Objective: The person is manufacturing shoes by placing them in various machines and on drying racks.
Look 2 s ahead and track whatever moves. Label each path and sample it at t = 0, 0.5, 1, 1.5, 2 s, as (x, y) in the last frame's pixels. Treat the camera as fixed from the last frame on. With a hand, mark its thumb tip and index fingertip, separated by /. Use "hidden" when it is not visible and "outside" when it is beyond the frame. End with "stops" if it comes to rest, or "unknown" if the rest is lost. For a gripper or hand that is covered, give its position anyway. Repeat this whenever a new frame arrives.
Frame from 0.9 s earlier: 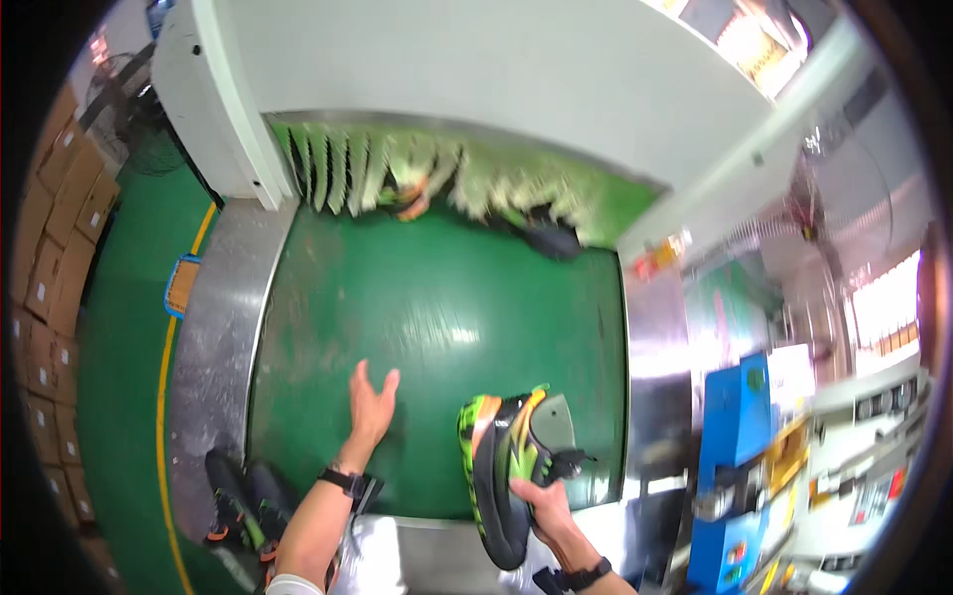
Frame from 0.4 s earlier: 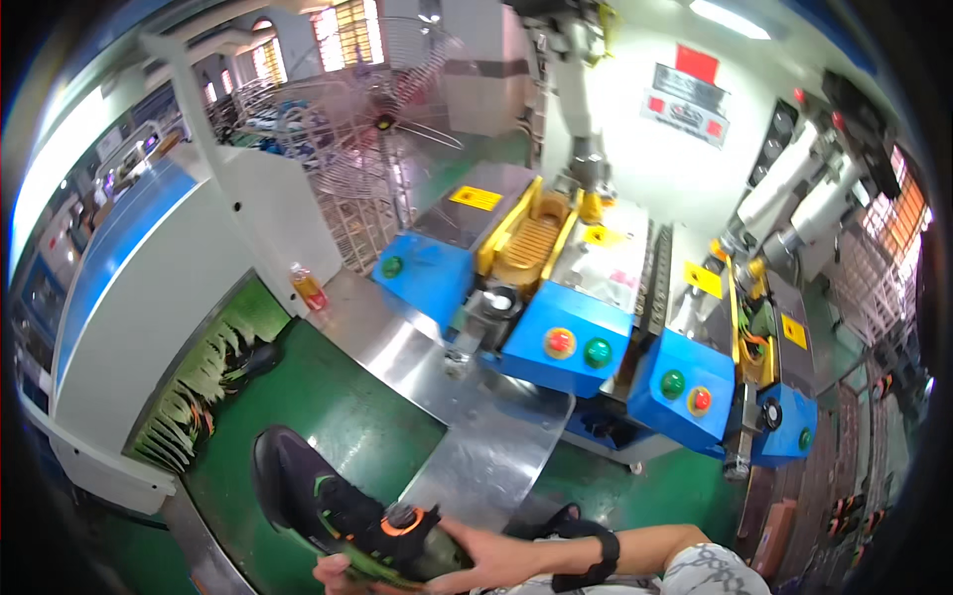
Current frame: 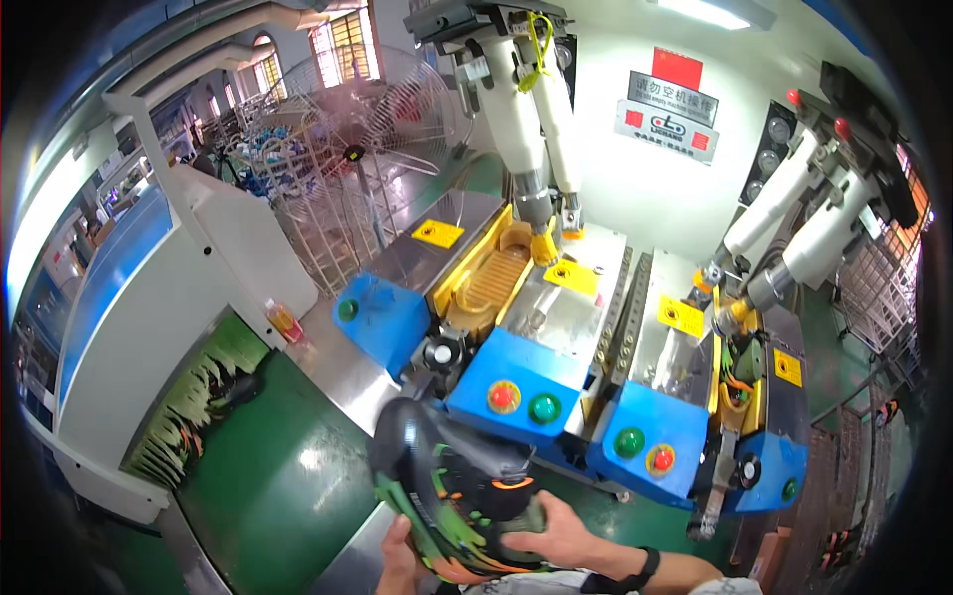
black and green sneaker on a last: (454, 498) (478, 309) (504, 275) (499, 278) (486, 268)
left hand: (403, 523)/(429, 494) (452, 497)/(441, 483) (462, 508)/(455, 505) (452, 512)/(443, 500) (397, 457)/(392, 451)
right hand: (499, 541)/(507, 502) (511, 311)/(512, 307) (505, 257)/(518, 257) (496, 270)/(514, 262) (482, 260)/(510, 250)

